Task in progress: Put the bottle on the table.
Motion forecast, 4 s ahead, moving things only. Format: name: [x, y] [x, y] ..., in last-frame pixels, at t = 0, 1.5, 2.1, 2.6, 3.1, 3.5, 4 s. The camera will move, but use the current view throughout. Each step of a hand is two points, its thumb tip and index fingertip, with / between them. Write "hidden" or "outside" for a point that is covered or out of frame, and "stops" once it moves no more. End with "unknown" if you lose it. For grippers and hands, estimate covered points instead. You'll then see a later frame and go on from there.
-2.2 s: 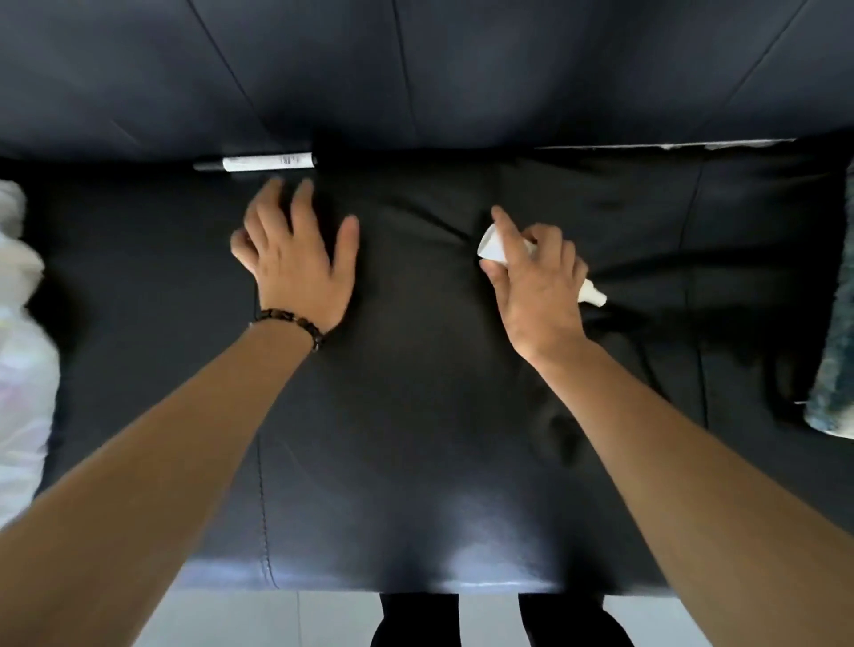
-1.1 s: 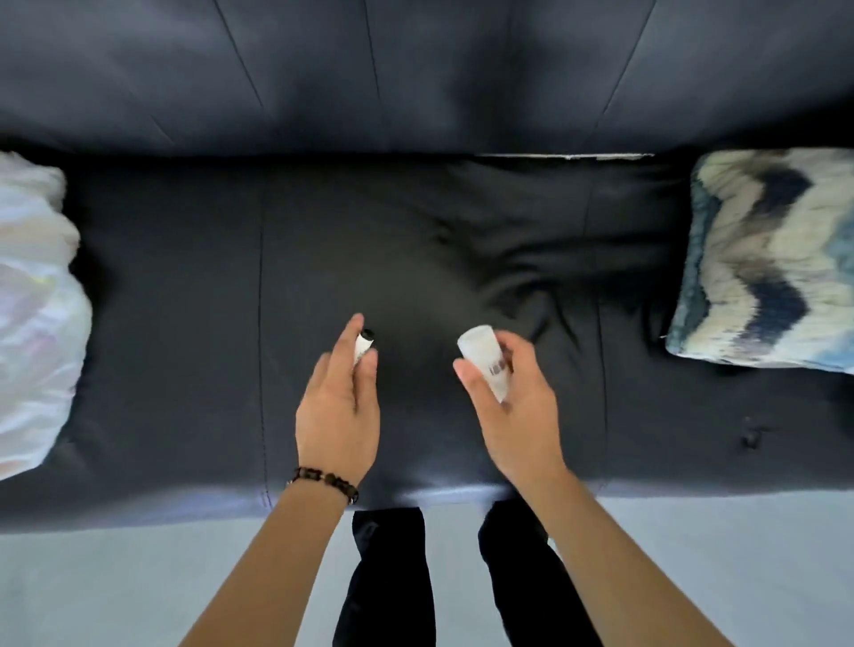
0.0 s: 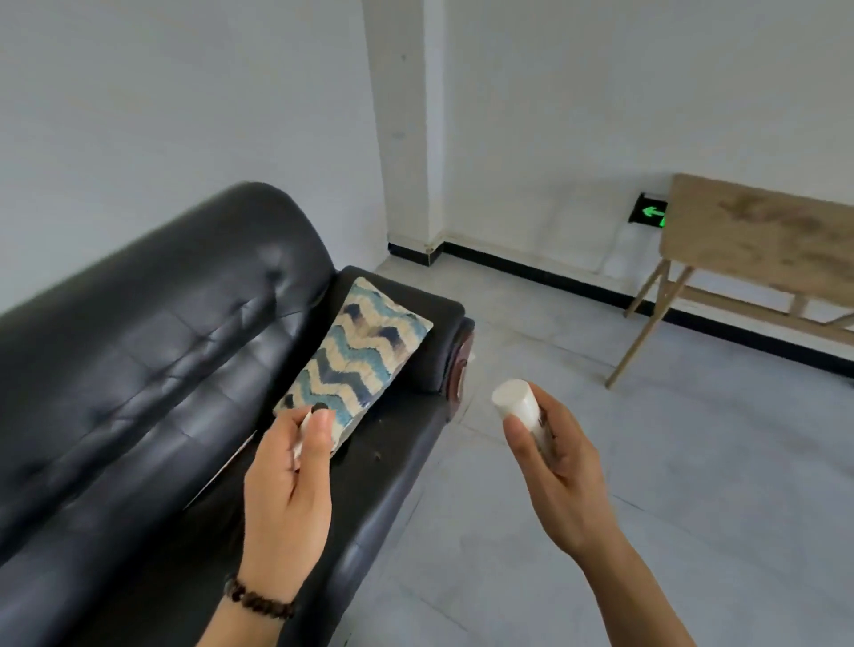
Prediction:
small white bottle: [524, 419] outside outside outside outside stops
white marker with black cap: [304, 438] outside outside outside outside outside outside
left hand: [319, 417]/[339, 431] outside outside outside outside outside outside
right hand: [517, 424]/[515, 389] outside outside outside outside outside outside

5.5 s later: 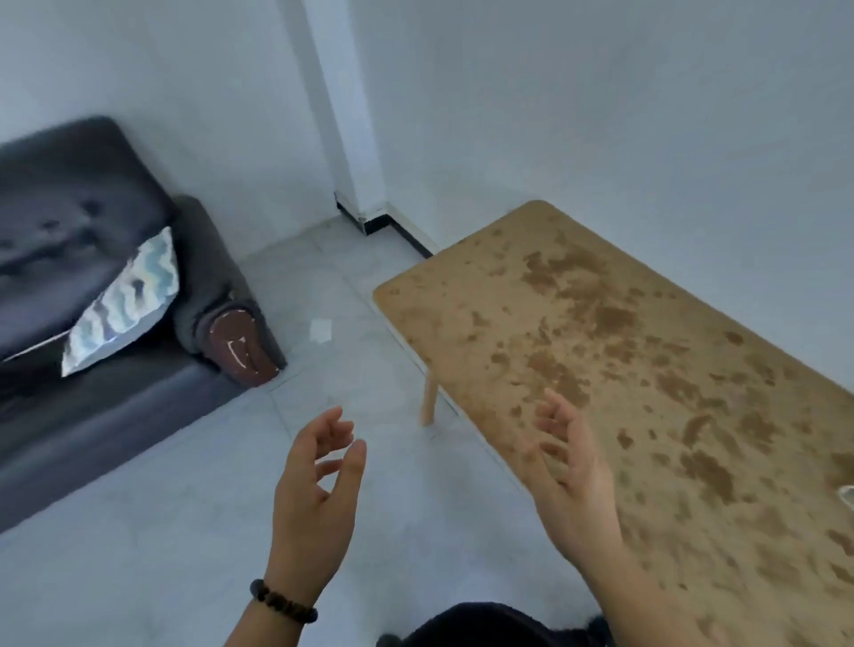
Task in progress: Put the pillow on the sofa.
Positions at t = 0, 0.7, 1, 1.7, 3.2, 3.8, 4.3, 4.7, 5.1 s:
blue and cream zigzag pillow: [127, 304] [127, 304] [127, 304] [127, 304] [26, 298] [59, 321] [74, 324] stops
left hand: [358, 442]/[347, 412] outside outside outside outside outside outside outside outside
right hand: [526, 435]/[542, 395] [143, 368]/[146, 340] [22, 294]/[23, 271] outside [46, 281]/[52, 279] [72, 296]/[74, 287] [41, 296]/[51, 296] outside outside

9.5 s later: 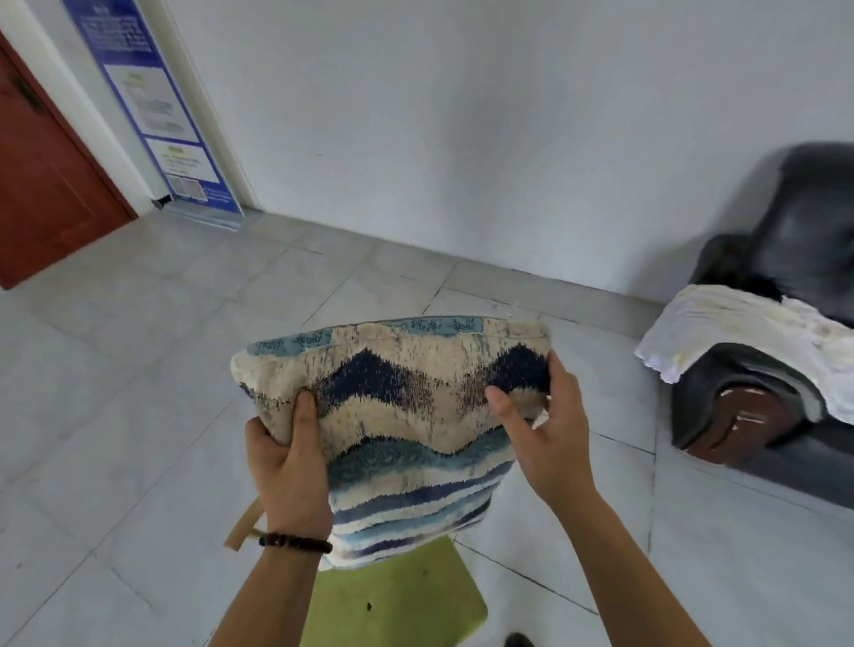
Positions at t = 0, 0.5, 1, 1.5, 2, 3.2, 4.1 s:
blue and cream zigzag pillow: [400, 434] [675, 567] outside outside outside outside outside
left hand: [306, 394]/[295, 405] [641, 462]/[616, 459] outside outside outside outside outside
right hand: [498, 389]/[533, 345] outside outside outside outside outside outside

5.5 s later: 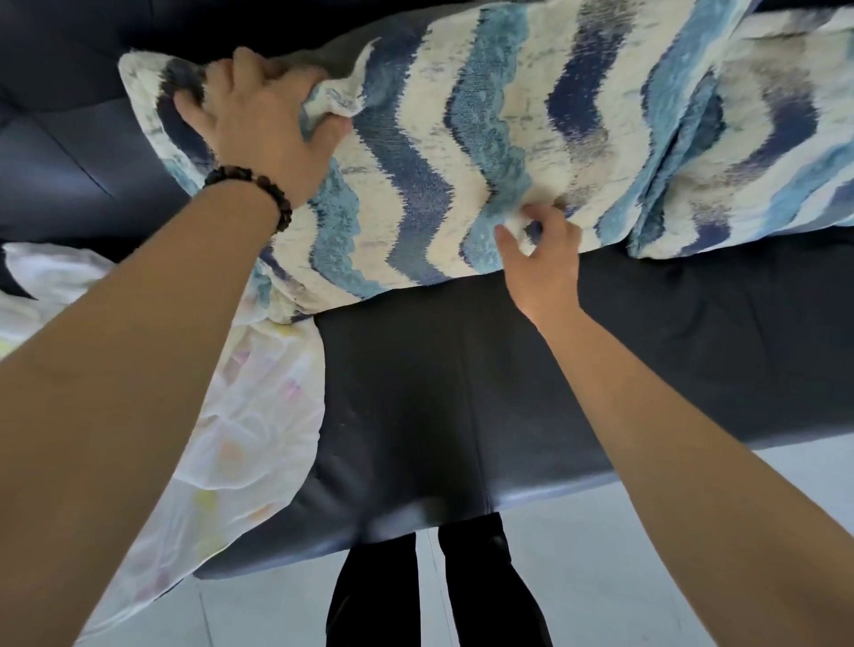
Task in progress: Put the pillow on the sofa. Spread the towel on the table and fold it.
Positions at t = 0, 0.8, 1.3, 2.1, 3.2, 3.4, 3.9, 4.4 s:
blue and cream zigzag pillow: [434, 149] [408, 171] [396, 181] [396, 181] [396, 181] [396, 181] [396, 181] hidden
white towel with pastel stripes: [213, 427] [213, 427] [213, 427] outside hidden hidden hidden hidden
left hand: [340, 113]/[313, 77] [368, 262]/[301, 223] [277, 419]/[237, 396] [28, 579]/[42, 570] unknown
right hand: [498, 230]/[524, 209] [534, 231]/[566, 177] [389, 386]/[397, 331] [163, 512]/[212, 471] unknown

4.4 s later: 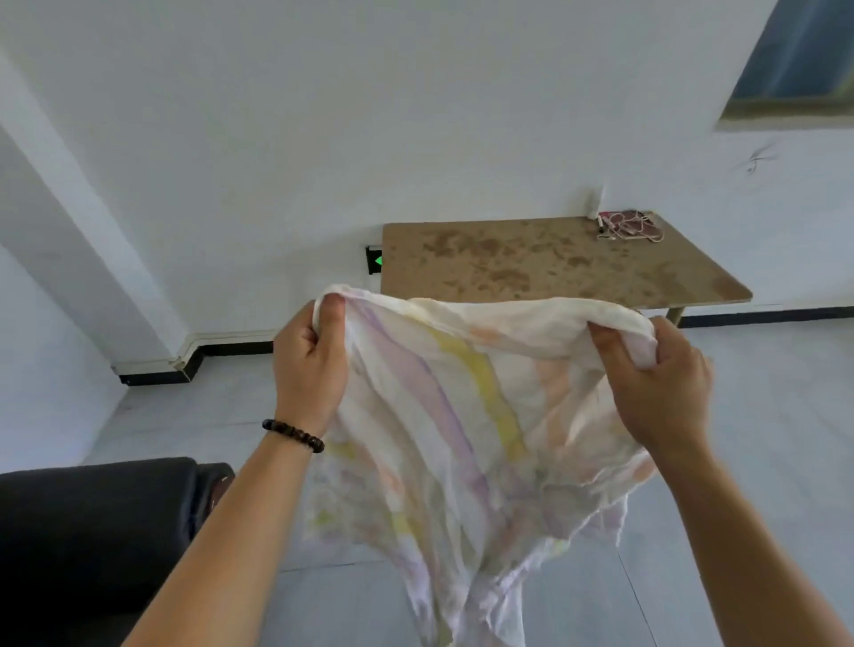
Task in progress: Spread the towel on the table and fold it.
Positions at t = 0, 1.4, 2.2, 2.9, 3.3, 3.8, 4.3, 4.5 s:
white towel with pastel stripes: [474, 420] [506, 203] [535, 209] [525, 231] [510, 205] [485, 137] [489, 140] [496, 163]
left hand: [331, 294]/[330, 345] [453, 228]/[442, 237] [483, 257]/[470, 259] [395, 239]/[395, 245] [375, 182]/[389, 189] [384, 128]/[378, 121] [410, 113]/[401, 111] [417, 142]/[408, 142]
right hand: [602, 322]/[617, 352] [557, 194]/[563, 197] [516, 180]/[507, 178] [547, 225]/[539, 225] [561, 198]/[551, 203] [618, 97]/[617, 94] [620, 96]/[620, 94] [598, 123]/[600, 125]

